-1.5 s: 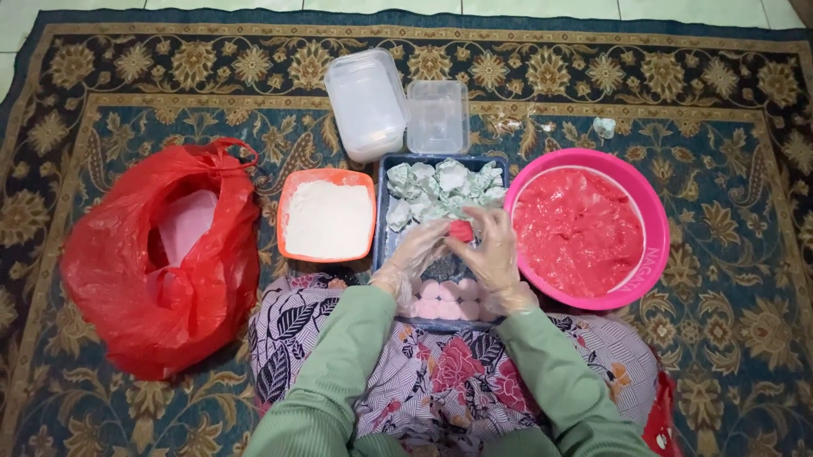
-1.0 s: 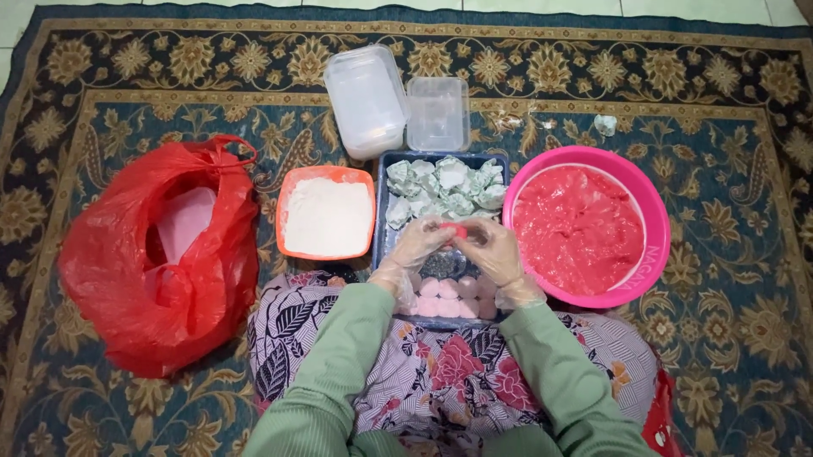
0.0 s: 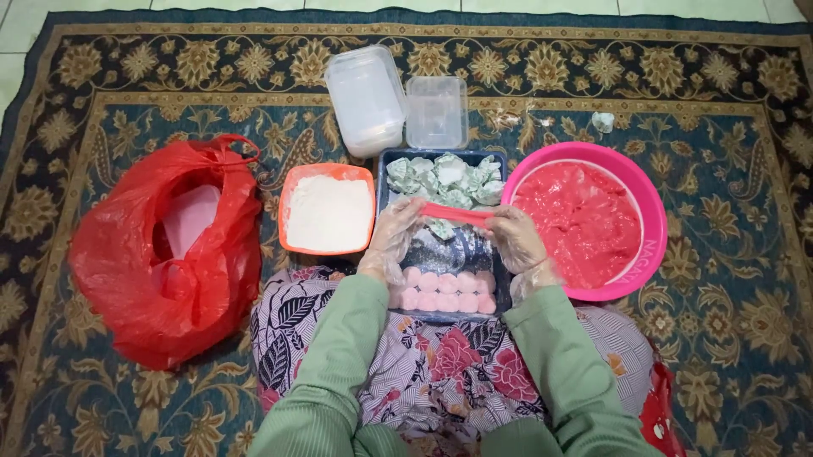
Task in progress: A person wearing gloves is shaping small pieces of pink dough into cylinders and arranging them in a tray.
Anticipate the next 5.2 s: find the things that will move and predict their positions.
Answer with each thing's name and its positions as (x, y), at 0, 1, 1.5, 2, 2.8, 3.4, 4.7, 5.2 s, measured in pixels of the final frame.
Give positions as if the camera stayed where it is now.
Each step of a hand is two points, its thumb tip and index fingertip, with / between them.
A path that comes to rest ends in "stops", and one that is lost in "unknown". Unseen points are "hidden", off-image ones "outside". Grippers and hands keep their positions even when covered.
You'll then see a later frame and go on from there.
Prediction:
left hand: (419, 200)/(418, 199) (442, 219)/(448, 215) (459, 222)/(454, 220) (441, 210)/(438, 211) (463, 225)/(466, 223) (459, 222)/(451, 222) (447, 212)/(458, 216) (453, 224)/(453, 222)
right hand: (481, 221)/(486, 211) (451, 228)/(470, 193) (449, 232)/(459, 216) (482, 221)/(488, 211) (453, 227)/(460, 213) (447, 234)/(455, 219) (444, 236)/(460, 209) (452, 235)/(461, 220)

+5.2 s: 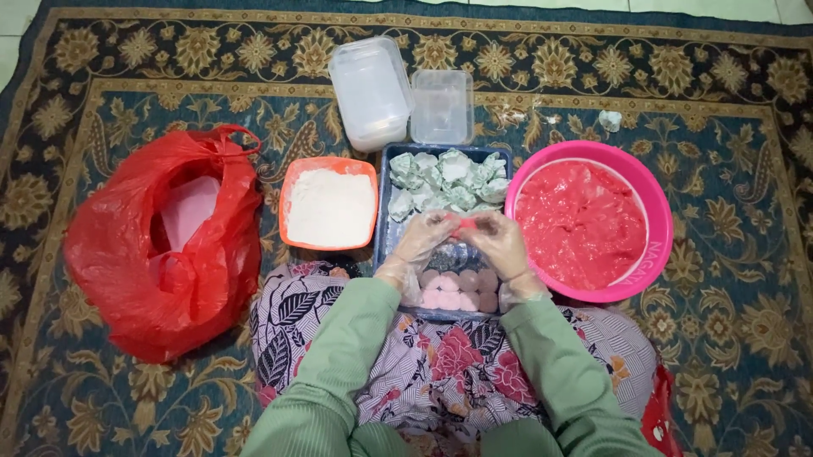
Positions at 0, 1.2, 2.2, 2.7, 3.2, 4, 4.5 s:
small piece of pink dough: (464, 226) (472, 211) (462, 214) (468, 210) (461, 223) (462, 215) (468, 219)
left hand: (458, 221)/(458, 219) (449, 213)/(466, 209) (449, 202)/(445, 201) (439, 214)/(446, 206) (459, 220)/(466, 211) (443, 202)/(441, 202) (457, 221)/(463, 221)
right hand: (457, 233)/(467, 218) (488, 210)/(494, 193) (472, 218)/(485, 206) (496, 204)/(501, 186) (448, 239)/(459, 208) (474, 220)/(481, 210) (478, 216)/(484, 196)

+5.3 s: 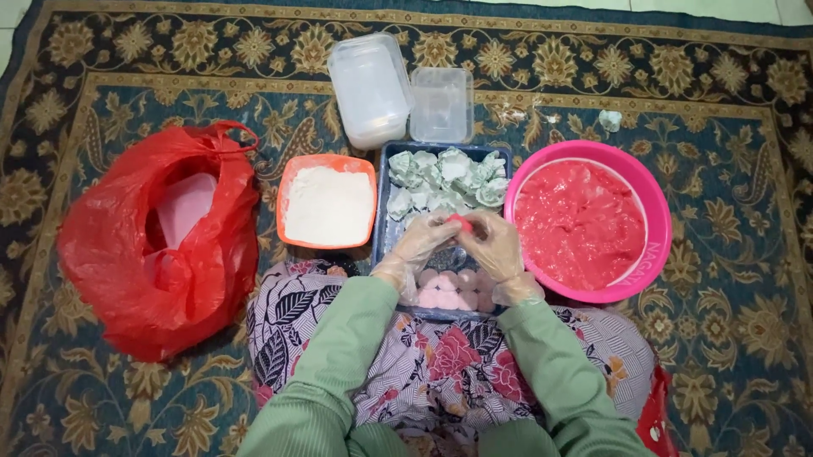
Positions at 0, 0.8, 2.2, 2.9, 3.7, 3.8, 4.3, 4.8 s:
small piece of pink dough: (460, 223) (463, 208) (453, 219) (464, 206) (462, 222) (461, 220) (453, 213) (472, 211)
left hand: (468, 220)/(462, 224) (437, 199)/(437, 198) (446, 209)/(447, 207) (429, 201)/(436, 195) (463, 214)/(461, 224) (464, 215)/(461, 221) (436, 196)/(432, 196) (460, 210)/(467, 205)
right hand: (452, 228)/(458, 218) (485, 212)/(493, 205) (449, 232)/(460, 219) (489, 208)/(497, 199) (450, 231)/(455, 213) (452, 229)/(457, 215) (463, 227)/(472, 213) (490, 210)/(501, 183)

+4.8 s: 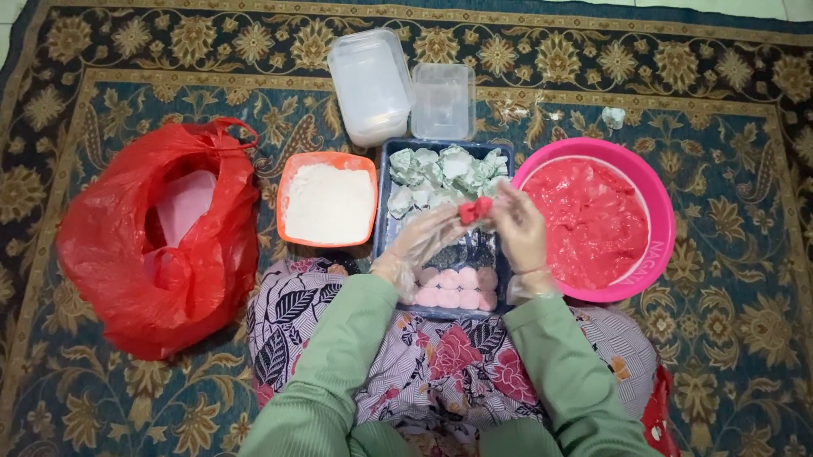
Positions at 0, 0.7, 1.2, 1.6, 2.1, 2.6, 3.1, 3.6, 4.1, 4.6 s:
small piece of pink dough: (474, 209) (462, 220) (453, 210) (468, 205) (461, 219) (453, 217) (457, 205) (463, 222) (464, 223) (454, 213)
left hand: (461, 208)/(468, 204) (464, 213)/(457, 218) (437, 187)/(432, 195) (456, 214)/(457, 203) (461, 211)/(462, 222) (451, 203)/(448, 205) (425, 194)/(421, 192) (464, 215)/(471, 216) (472, 222)/(467, 221) (442, 200)/(441, 199)
right hand: (492, 209)/(503, 181) (457, 228)/(463, 212) (465, 224)/(475, 215) (500, 202)/(506, 185) (449, 236)/(464, 200) (451, 227)/(460, 214) (488, 213)/(493, 206) (465, 224)/(460, 213) (458, 225)/(459, 212) (459, 227)/(469, 215)

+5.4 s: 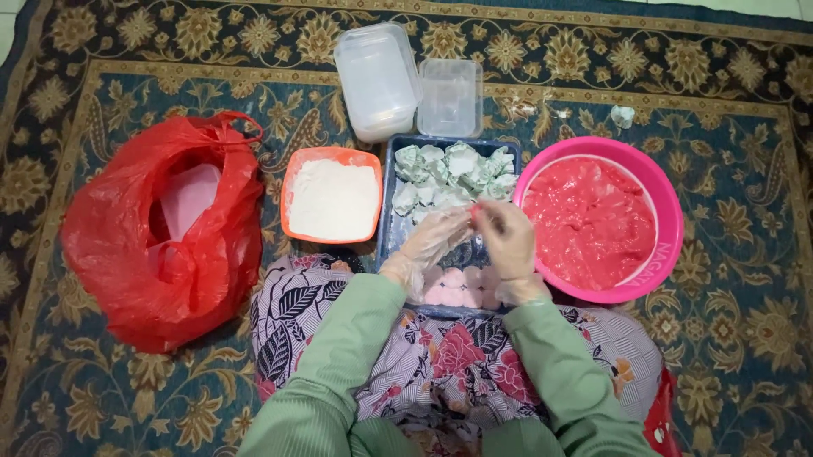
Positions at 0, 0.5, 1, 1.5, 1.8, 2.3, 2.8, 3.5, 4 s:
small piece of pink dough: (475, 213) (469, 214) (471, 206) (476, 208) (475, 213) (472, 230) (468, 215) (469, 211) (472, 221)
left hand: (469, 213)/(480, 205) (475, 212)/(476, 219) (450, 190)/(451, 194) (462, 204)/(481, 207) (459, 210)/(472, 207) (478, 223)/(473, 234) (441, 190)/(438, 195) (461, 207)/(470, 207) (474, 213)/(469, 220)
right hand: (472, 213)/(474, 206) (462, 227)/(472, 208) (492, 212)/(496, 208) (478, 213)/(476, 201) (470, 226)/(499, 190) (460, 239)/(467, 227) (490, 230)/(495, 224) (474, 223)/(495, 190) (467, 230)/(475, 217)

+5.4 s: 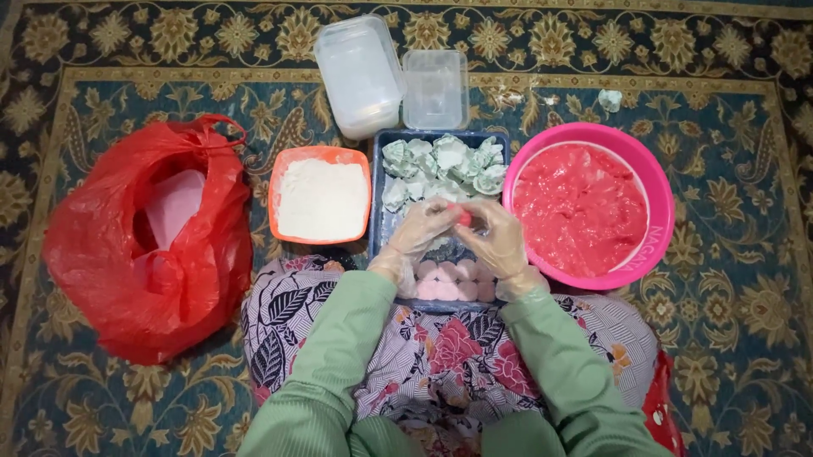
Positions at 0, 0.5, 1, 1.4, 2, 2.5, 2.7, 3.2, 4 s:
small piece of pink dough: (460, 215) (461, 202) (468, 198) (462, 208) (460, 215) (457, 197) (465, 193) (464, 210) (463, 203)
left hand: (462, 206)/(457, 213) (436, 185)/(436, 189) (449, 197)/(465, 194) (457, 200)/(464, 214) (458, 204)/(458, 209) (428, 181)/(430, 182) (431, 186)/(434, 182) (463, 205)/(472, 200) (438, 185)/(441, 188)
right hand: (450, 228)/(456, 207) (468, 212)/(482, 200) (479, 200)/(482, 183) (453, 218)/(465, 184) (451, 221)/(458, 205) (481, 206)/(493, 196) (503, 191)/(511, 176) (452, 223)/(472, 187) (479, 204)/(490, 197)

